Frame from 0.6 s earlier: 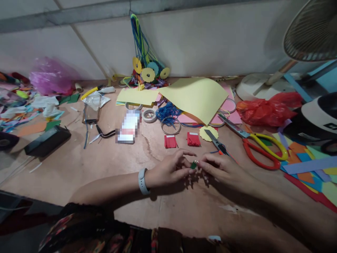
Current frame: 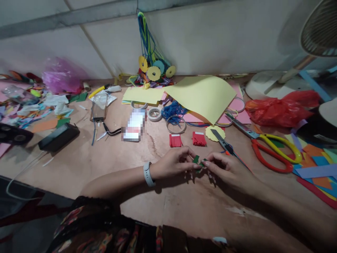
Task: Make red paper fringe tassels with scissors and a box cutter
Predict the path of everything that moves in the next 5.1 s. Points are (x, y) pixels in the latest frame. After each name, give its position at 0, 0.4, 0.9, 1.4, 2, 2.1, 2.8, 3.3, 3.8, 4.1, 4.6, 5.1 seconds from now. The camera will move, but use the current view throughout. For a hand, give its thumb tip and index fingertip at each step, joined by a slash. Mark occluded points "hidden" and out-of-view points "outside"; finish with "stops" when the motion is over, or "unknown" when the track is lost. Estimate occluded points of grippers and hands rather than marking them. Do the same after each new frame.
small green paper strip: (196, 160) (196, 163) (196, 165) (202, 164) (202, 163) (195, 164) stops
thin tape roll: (176, 125) (176, 125) (176, 125) (176, 125) (176, 125) (176, 125) (174, 123) (157, 97) (155, 94) (189, 130) (203, 158) (189, 162)
bundle of blue cord: (173, 111) (173, 111) (173, 111) (173, 111) (173, 111) (173, 111) (173, 111) (165, 115) stops
left hand: (202, 167)/(196, 162) (197, 167)/(197, 167) (196, 164)/(192, 163) (197, 213)/(195, 169) (198, 203)/(199, 165) (192, 180)/(195, 156) (171, 128)/(172, 125) (158, 105)/(157, 99) (158, 106)/(158, 104) (186, 144)/(190, 144) (198, 173)/(206, 172) (200, 179)/(194, 181)
right hand: (202, 161)/(206, 170) (205, 162)/(212, 169) (209, 161)/(219, 174) (202, 202)/(201, 165) (201, 196)/(203, 163) (201, 196)/(203, 163) (205, 180)/(203, 161) (220, 168)/(215, 151) (220, 166)/(212, 156) (223, 163)/(217, 153) (227, 168)/(222, 162) (228, 184)/(228, 186)

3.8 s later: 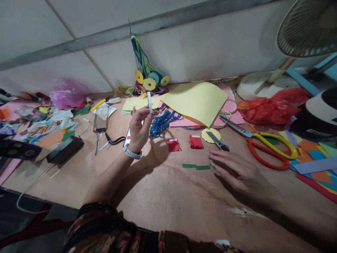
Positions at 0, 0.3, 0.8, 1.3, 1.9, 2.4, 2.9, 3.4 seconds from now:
thin tape roll: (150, 103) (183, 134) (199, 159) (186, 164) (189, 162) (191, 161) (189, 157) (178, 145)
left hand: (153, 114)/(153, 112) (181, 147)/(184, 147) (195, 174)/(203, 173) (197, 180)/(192, 183) (196, 178)/(200, 172) (198, 178)/(203, 176) (197, 179)/(205, 173) (183, 157)/(191, 153)
right hand: (216, 166)/(208, 157) (218, 163)/(212, 154) (221, 168)/(217, 162) (222, 183)/(223, 185) (222, 178)/(221, 178) (224, 181)/(224, 183) (225, 180)/(222, 180) (252, 142)/(257, 139)

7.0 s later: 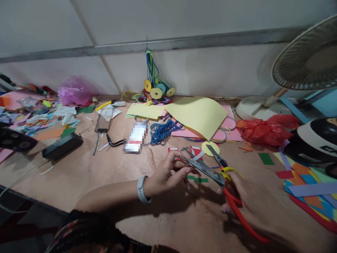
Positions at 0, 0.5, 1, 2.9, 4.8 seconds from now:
scissors with red and yellow handles: (223, 183) (223, 182) (222, 183) (220, 183) (251, 158)
thin tape roll: (182, 157) (182, 158) (183, 158) (156, 162) (158, 161)
short piece of white tape: (199, 156) (197, 155) (197, 156) (190, 159) (182, 172)
left hand: (192, 170)/(184, 164) (191, 171)/(185, 165) (192, 170)/(185, 164) (163, 166)/(163, 166) (175, 165)/(177, 171)
right hand: (224, 198)/(223, 181) (221, 197)/(224, 181) (217, 196)/(224, 184) (220, 191)/(226, 182) (253, 168)/(259, 159)

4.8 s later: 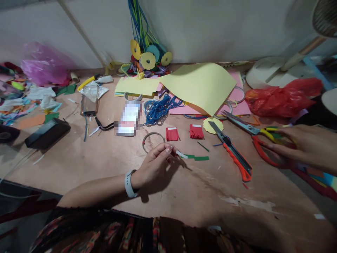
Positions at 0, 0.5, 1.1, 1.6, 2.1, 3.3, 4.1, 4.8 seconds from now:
small green paper strip: (202, 158) (199, 159) (201, 154) (200, 154) (204, 155) (203, 149) (202, 165) (203, 169)
short piece of white tape: (181, 154) (183, 156) (185, 158) (186, 159) (186, 161) (188, 163) (204, 172) (204, 176)
left hand: (173, 147)/(175, 152) (175, 150)/(177, 155) (177, 153)/(179, 155) (179, 153)/(180, 157) (182, 154)/(181, 158) (184, 157)/(184, 160) (196, 167)/(199, 168) (198, 177)/(200, 175)
right hand: (258, 143)/(264, 133) (205, 160)/(204, 162) (211, 157)/(205, 157) (202, 158)/(204, 155) (205, 163)/(202, 154) (210, 150)/(207, 153) (215, 173)/(204, 169) (206, 168)/(210, 177)

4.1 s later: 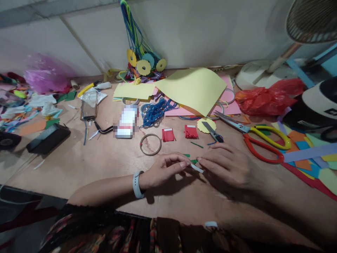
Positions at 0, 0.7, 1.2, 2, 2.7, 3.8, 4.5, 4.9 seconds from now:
small green paper strip: (194, 162) (196, 165) (194, 149) (193, 151) (196, 167) (196, 164) (195, 168) (196, 168)
short piece of white tape: (196, 168) (198, 172) (196, 158) (199, 175) (194, 176) (198, 168) stops
left hand: (189, 164)/(193, 165) (191, 173)/(194, 171) (187, 167)/(192, 158) (188, 168)/(194, 163) (189, 176)/(196, 175) (191, 169)/(194, 172) (191, 172)/(196, 174) (192, 172)/(197, 173)
right hand: (208, 170)/(197, 166) (199, 165)/(204, 174) (201, 161)/(200, 161) (210, 181)/(202, 182) (201, 176)/(199, 181) (198, 168)/(204, 171) stops

